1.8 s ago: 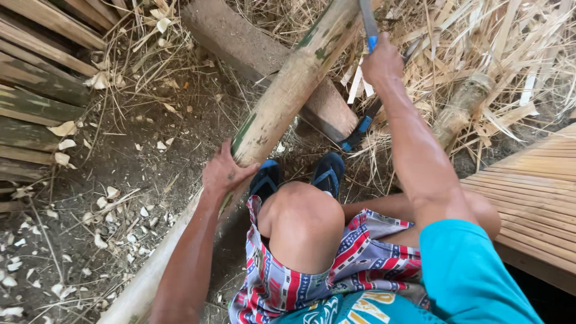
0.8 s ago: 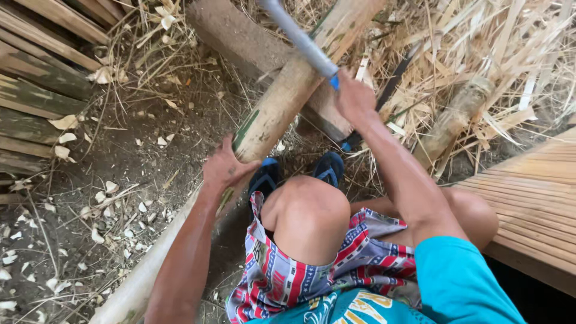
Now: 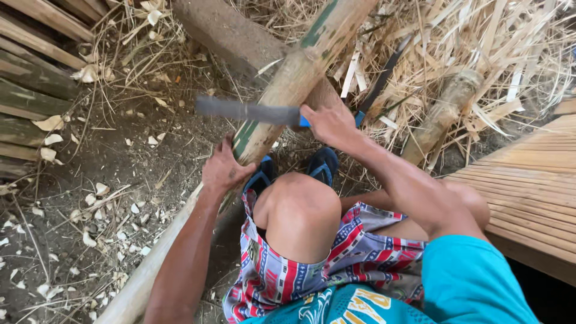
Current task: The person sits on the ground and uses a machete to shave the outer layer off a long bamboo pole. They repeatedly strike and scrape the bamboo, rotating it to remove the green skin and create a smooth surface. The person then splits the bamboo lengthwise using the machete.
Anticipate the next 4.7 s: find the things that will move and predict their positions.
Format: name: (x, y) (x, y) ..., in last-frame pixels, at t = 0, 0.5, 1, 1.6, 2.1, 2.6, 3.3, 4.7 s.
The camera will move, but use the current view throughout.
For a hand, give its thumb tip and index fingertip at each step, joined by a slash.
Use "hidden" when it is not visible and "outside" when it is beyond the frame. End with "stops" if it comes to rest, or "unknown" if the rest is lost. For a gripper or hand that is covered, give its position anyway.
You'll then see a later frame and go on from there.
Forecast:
machete with blue handle: (268, 114) (263, 125) (356, 29) (289, 51) (294, 46) (294, 50) (266, 106) (313, 43)
left hand: (257, 165)/(227, 131) (261, 164)/(230, 131) (264, 168)/(234, 134) (251, 157)/(219, 127) (253, 162)/(223, 135) (252, 160)/(225, 130) (255, 162)/(222, 130) (218, 134)/(217, 123)
right hand: (319, 115)/(316, 113) (307, 112)/(315, 117) (365, 53)/(368, 48) (304, 95)/(320, 74) (324, 81)/(328, 75) (324, 86)/(323, 79) (311, 109)/(313, 111) (341, 78)/(342, 66)

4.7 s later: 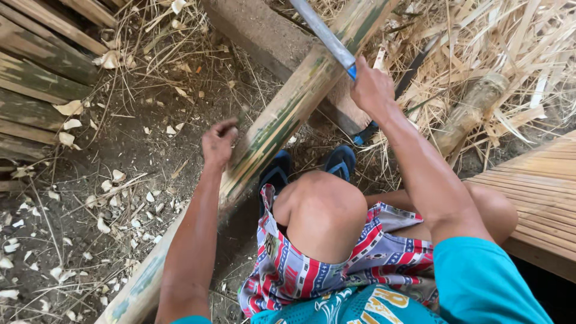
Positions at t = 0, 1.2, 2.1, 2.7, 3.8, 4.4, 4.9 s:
long bamboo pole: (252, 155) (257, 141) (257, 137) (260, 146) (265, 147) (263, 148) (257, 148)
machete with blue handle: (333, 45) (274, 91) (277, 110) (339, 61) (312, 68) (292, 96) (349, 42)
left hand: (234, 131)/(234, 120) (267, 158)/(239, 123) (266, 155)/(243, 116) (264, 169)/(239, 133) (273, 167)/(249, 135) (271, 169)/(244, 133) (267, 166)/(237, 131)
right hand: (360, 80)/(361, 69) (315, 125)/(313, 110) (323, 115)/(323, 119) (358, 105)/(368, 88) (347, 100)/(347, 92) (334, 121)/(331, 107) (360, 77)/(362, 69)

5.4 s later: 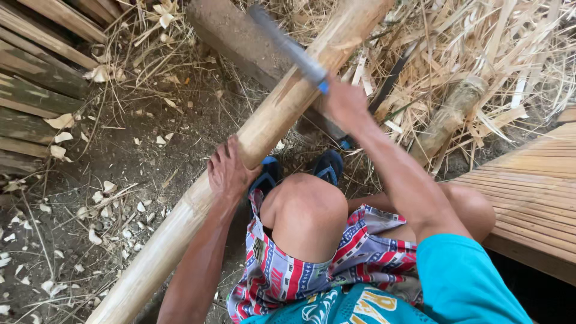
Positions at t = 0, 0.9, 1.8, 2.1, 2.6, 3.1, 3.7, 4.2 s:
long bamboo pole: (250, 148) (220, 126) (231, 159) (209, 179) (155, 229) (163, 303) outside outside
machete with blue handle: (301, 59) (312, 37) (323, 44) (250, 77) (129, 174) (120, 285) outside outside
left hand: (261, 169)/(230, 134) (281, 107)/(250, 59) (279, 146)/(254, 104) (248, 124)/(229, 106) (105, 203)/(110, 195) (102, 300)/(105, 289) outside outside
right hand: (332, 90)/(330, 81) (338, 76)/(342, 67) (323, 86)/(342, 78) (286, 104)/(294, 85) (178, 187)/(186, 169) (167, 276)/(175, 252) outside/(170, 321) outside

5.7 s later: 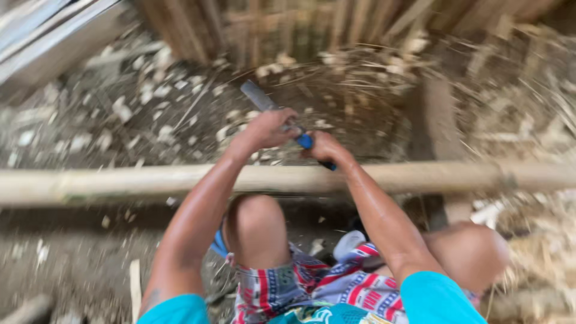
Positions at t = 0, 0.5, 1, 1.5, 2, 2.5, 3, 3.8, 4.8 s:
long bamboo pole: (261, 179) (261, 179) (385, 164) (381, 167) (382, 164) (392, 168) (395, 165) (395, 164) (401, 164)
machete with blue handle: (286, 123) (460, 143) (545, 188) (543, 184) (536, 169) (571, 194) (479, 164) (485, 168) (553, 203)
left hand: (297, 133)/(295, 116) (449, 165)/(455, 150) (439, 205)/(468, 172) (439, 197)/(452, 160) (436, 187)/(446, 152) (441, 191)/(448, 155) (440, 185)/(442, 152) (444, 182)/(443, 154) (434, 183)/(436, 156)
right hand: (302, 160)/(305, 146) (430, 174)/(438, 172) (512, 211)/(521, 217) (516, 218)/(536, 220) (513, 208)/(516, 208) (569, 224)/outside (491, 205)/(496, 202) (518, 202)/(505, 207) (529, 234)/(544, 237)

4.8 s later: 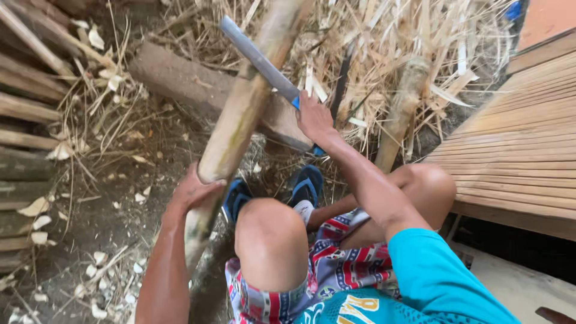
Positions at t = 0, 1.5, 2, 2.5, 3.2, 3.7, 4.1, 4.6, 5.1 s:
long bamboo pole: (219, 162) (222, 173) (223, 176) (227, 178) (230, 176) (233, 172) (225, 166) (218, 173) (216, 175)
machete with blue handle: (273, 76) (256, 80) (289, 70) (257, 94) (238, 148) (282, 64) (271, 77) (214, 136) (252, 71)
left hand: (225, 184)/(201, 159) (235, 189)/(206, 160) (232, 192)/(204, 165) (242, 193)/(205, 164) (242, 197)/(207, 167) (241, 193)/(211, 165) (229, 192)/(213, 166) (233, 188)/(198, 161) (229, 189)/(193, 164)
right hand: (299, 108)/(304, 96) (287, 97)/(288, 100) (306, 98)/(310, 104) (286, 110)/(290, 111) (286, 131)/(279, 119) (316, 94)/(314, 86) (303, 111)/(307, 89) (264, 141)/(257, 130) (287, 92)/(291, 97)

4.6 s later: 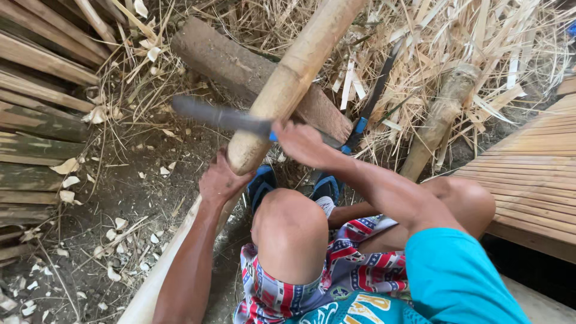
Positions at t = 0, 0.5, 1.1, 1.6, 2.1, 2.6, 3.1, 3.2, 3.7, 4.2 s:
machete with blue handle: (241, 121) (285, 59) (287, 52) (277, 75) (253, 140) (321, 55) (276, 77) (257, 116) (297, 67) (287, 63)
left hand: (255, 175)/(223, 145) (250, 176)/(218, 148) (250, 173)/(217, 143) (247, 176)/(218, 147) (255, 180)/(219, 151) (257, 182)/(222, 151) (260, 181)/(222, 152) (260, 182)/(222, 154) (235, 146)/(222, 151) (249, 168)/(214, 147)
right hand: (290, 131)/(283, 120) (318, 83)/(321, 89) (318, 83)/(318, 69) (320, 103)/(318, 88) (310, 103)/(313, 106) (335, 87)/(335, 80) (307, 93)/(309, 96) (304, 118)/(303, 115) (302, 102)/(315, 85) (297, 100)/(310, 84)

